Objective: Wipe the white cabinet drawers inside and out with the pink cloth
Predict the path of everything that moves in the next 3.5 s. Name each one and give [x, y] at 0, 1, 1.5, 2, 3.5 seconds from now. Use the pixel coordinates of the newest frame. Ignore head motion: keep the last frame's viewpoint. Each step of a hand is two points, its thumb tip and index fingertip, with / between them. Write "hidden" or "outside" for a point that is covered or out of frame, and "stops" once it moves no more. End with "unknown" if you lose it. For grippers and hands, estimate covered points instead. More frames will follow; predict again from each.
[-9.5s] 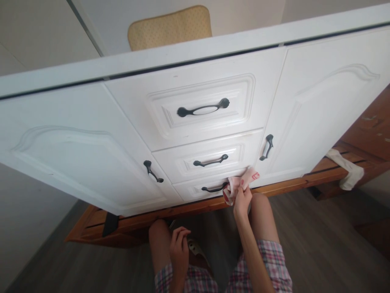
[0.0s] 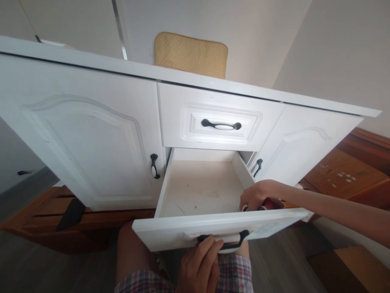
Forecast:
pink patterned cloth: [268, 204] hidden hidden [248, 211] [224, 180]
white drawer with black handle: [216, 220] [210, 202] [211, 174] [210, 167] [210, 166]
left hand: [212, 258]/[221, 243] [207, 228]/[218, 218] [204, 185]/[212, 180] [199, 175]/[204, 172] [146, 248]/[153, 241]

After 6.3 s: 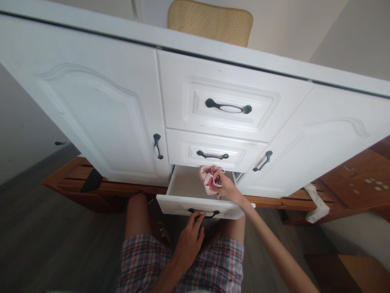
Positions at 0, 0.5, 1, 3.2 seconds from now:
pink patterned cloth: [210, 179] [194, 177] [182, 175] [217, 201]
white drawer with black handle: [204, 203] [201, 215] [201, 219] [204, 219]
left hand: [200, 227]/[207, 215] [199, 241]/[207, 233] [197, 248]/[206, 240] [194, 251]/[208, 238]

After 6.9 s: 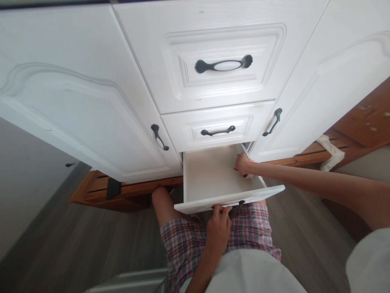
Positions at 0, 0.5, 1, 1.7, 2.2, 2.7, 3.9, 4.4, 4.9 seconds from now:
pink patterned cloth: hidden hidden [201, 193] [310, 190] [259, 177] [241, 151] [243, 155] [195, 168] hidden
white drawer with black handle: [224, 192] [223, 192] [223, 195] [221, 174] [216, 159] stops
left hand: [224, 215]/[230, 208] [222, 216]/[230, 208] [224, 216]/[230, 208] [218, 189]/[225, 185] [213, 164]/[219, 162] [206, 173]/[213, 167] [187, 195]/[192, 196] unknown

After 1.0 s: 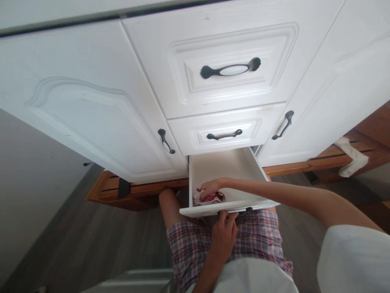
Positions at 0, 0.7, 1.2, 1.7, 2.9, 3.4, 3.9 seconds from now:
pink patterned cloth: [207, 197] [326, 200] [268, 182] [248, 155] [250, 159] [200, 172] hidden
white drawer with black handle: [229, 200] [227, 179] [222, 162] stops
left hand: [231, 222]/[237, 214] [224, 194]/[231, 190] [219, 168]/[225, 165] [212, 176]/[219, 171] [193, 199]/[198, 200] unknown
right hand: [200, 200]/[205, 198] [325, 196]/[325, 194] [273, 183]/[284, 175] [243, 157]/[255, 150] [242, 159]/[253, 157] [205, 174]/[201, 172] unknown

